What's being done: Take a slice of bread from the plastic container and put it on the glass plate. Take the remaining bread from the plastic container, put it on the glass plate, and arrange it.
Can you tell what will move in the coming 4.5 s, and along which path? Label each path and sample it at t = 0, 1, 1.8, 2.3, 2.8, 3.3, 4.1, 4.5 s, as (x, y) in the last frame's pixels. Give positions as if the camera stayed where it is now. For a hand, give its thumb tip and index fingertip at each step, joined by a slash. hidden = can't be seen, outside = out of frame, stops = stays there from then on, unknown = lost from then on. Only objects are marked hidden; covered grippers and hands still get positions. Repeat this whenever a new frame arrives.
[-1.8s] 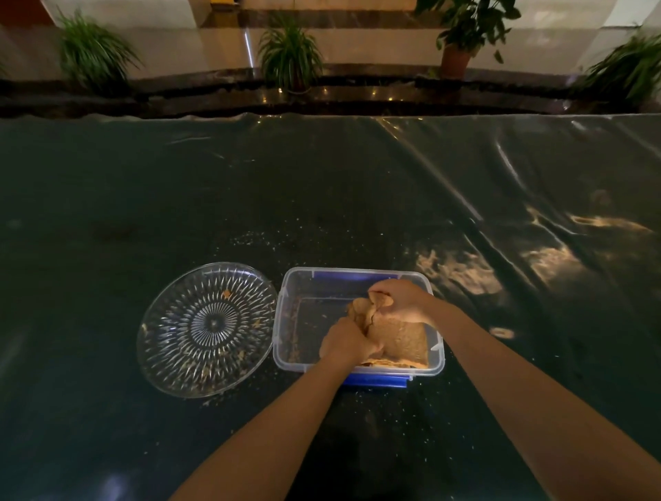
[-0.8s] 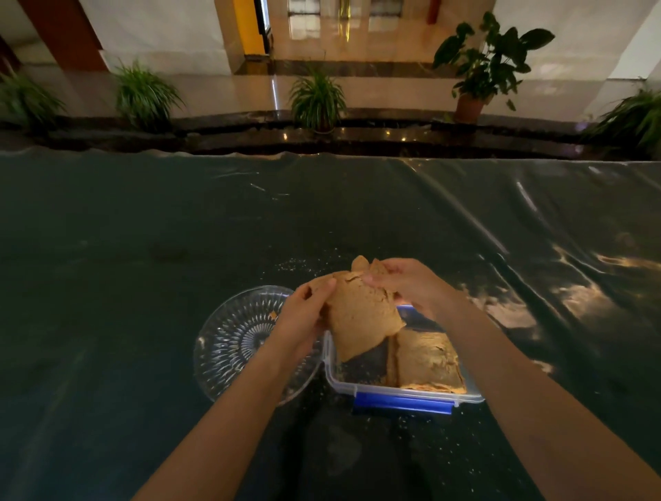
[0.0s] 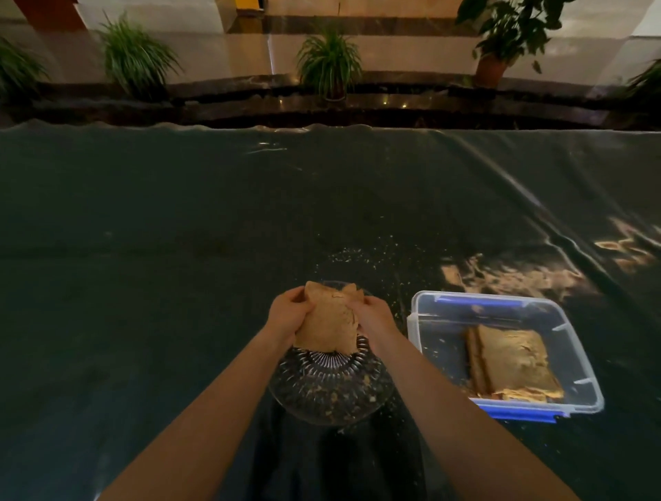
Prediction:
slice of bread: (329, 318) (333, 316) (345, 322) stops
stack of bread slices: (513, 363) (513, 363) (513, 363) (513, 363) (510, 368) (515, 367) (516, 311) (415, 324)
left hand: (314, 303)/(317, 291) (318, 313)/(311, 289) (370, 297)/(362, 275) (465, 357)/(461, 342) (495, 366)/(478, 360) (492, 368)/(476, 345) (500, 299)/(479, 277) (395, 312)/(373, 287)
right hand: (348, 291)/(348, 299) (354, 307)/(361, 291) (455, 273)/(440, 275) (515, 328)/(499, 318) (487, 342)/(480, 330) (500, 349)/(489, 329) (529, 278)/(519, 272) (440, 292)/(438, 288)

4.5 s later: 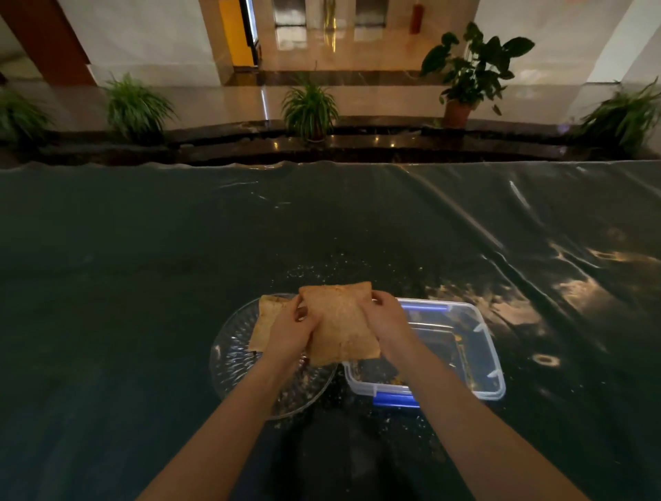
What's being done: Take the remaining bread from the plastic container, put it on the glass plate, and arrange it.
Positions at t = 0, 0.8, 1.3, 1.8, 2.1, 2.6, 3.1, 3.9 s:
stack of bread slices: (339, 322) (279, 325) (280, 329) (278, 331) (275, 331) (274, 337) (275, 348) (272, 363)
left hand: (317, 310)/(304, 292) (266, 312)/(267, 308) (265, 310)/(266, 307) (269, 320)/(262, 302) (270, 321)/(257, 298) (271, 326)/(272, 306) (262, 342)/(259, 319) (253, 365)/(249, 344)
right hand: (356, 292)/(361, 291) (298, 315)/(306, 308) (301, 320)/(312, 310) (289, 322)/(302, 304) (290, 325)/(300, 305) (291, 334)/(309, 315) (293, 347)/(307, 330) (294, 365)/(311, 342)

